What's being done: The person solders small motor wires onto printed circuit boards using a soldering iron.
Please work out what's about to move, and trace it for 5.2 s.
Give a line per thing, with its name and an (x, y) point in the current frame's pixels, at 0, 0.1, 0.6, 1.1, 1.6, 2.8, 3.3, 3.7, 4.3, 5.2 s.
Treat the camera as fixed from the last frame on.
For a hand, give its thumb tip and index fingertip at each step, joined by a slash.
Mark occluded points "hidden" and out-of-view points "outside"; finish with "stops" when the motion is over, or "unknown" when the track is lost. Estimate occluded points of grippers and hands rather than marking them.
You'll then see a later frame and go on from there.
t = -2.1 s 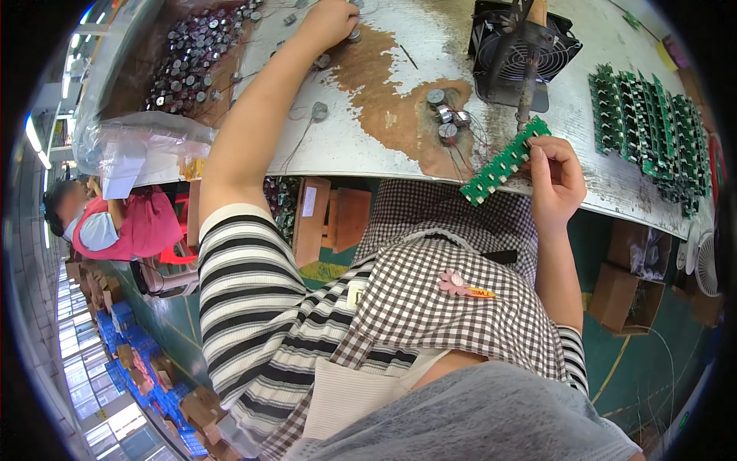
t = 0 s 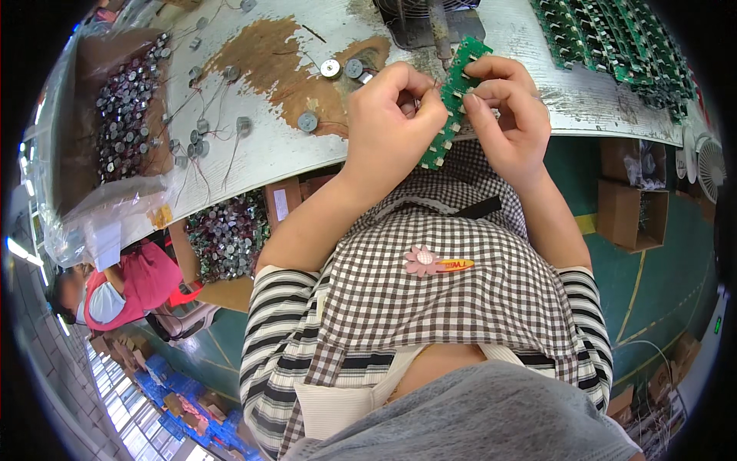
green circuit board strip: (453, 104) (451, 105) (452, 100) (455, 109) (452, 111) (451, 117) (449, 119) (452, 113) (451, 113) (450, 120)
small silver wired motor: hidden hidden hidden (338, 60) (387, 51) stops
left hand: (432, 94)/(426, 94) (432, 94)/(428, 93) (437, 91)/(432, 92) (302, 58)/(293, 34) (321, 87)/(326, 88) (439, 83)/(434, 89) (437, 87)/(430, 92) (440, 79)/(433, 85) (435, 79)/(432, 72) (436, 79)/(431, 76)

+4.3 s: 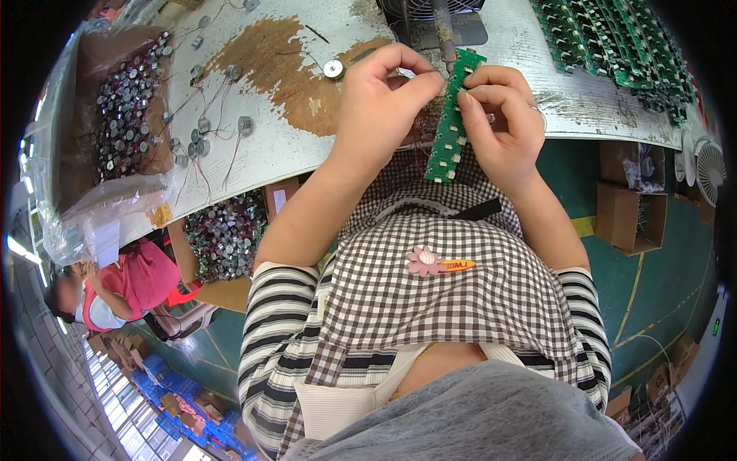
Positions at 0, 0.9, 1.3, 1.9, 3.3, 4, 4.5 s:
green circuit board strip: (454, 115) (452, 122) (453, 118) (451, 120) (456, 119) (454, 131) (449, 129)
left hand: (438, 81)/(435, 73) (439, 80)/(434, 78) (436, 87)/(428, 89) (434, 86)/(429, 91) (442, 78)/(434, 84) (439, 91)/(432, 81) (348, 67)/(324, 69)
right hand: (462, 97)/(472, 95) (463, 102)/(472, 101) (463, 98)/(472, 96) (460, 98)/(470, 96) (460, 89)/(473, 87) (474, 94)/(487, 92) (474, 88)/(483, 90)

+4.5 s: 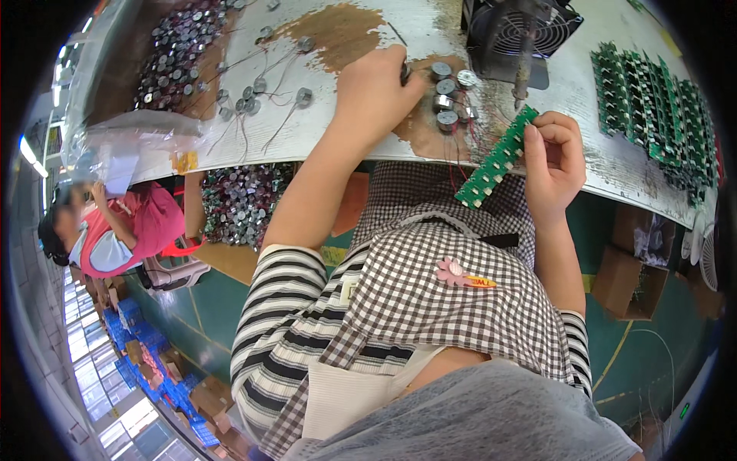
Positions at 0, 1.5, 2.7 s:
left hand: (421, 74)/(398, 68) (502, 124)/(499, 121) (502, 119)/(495, 120)

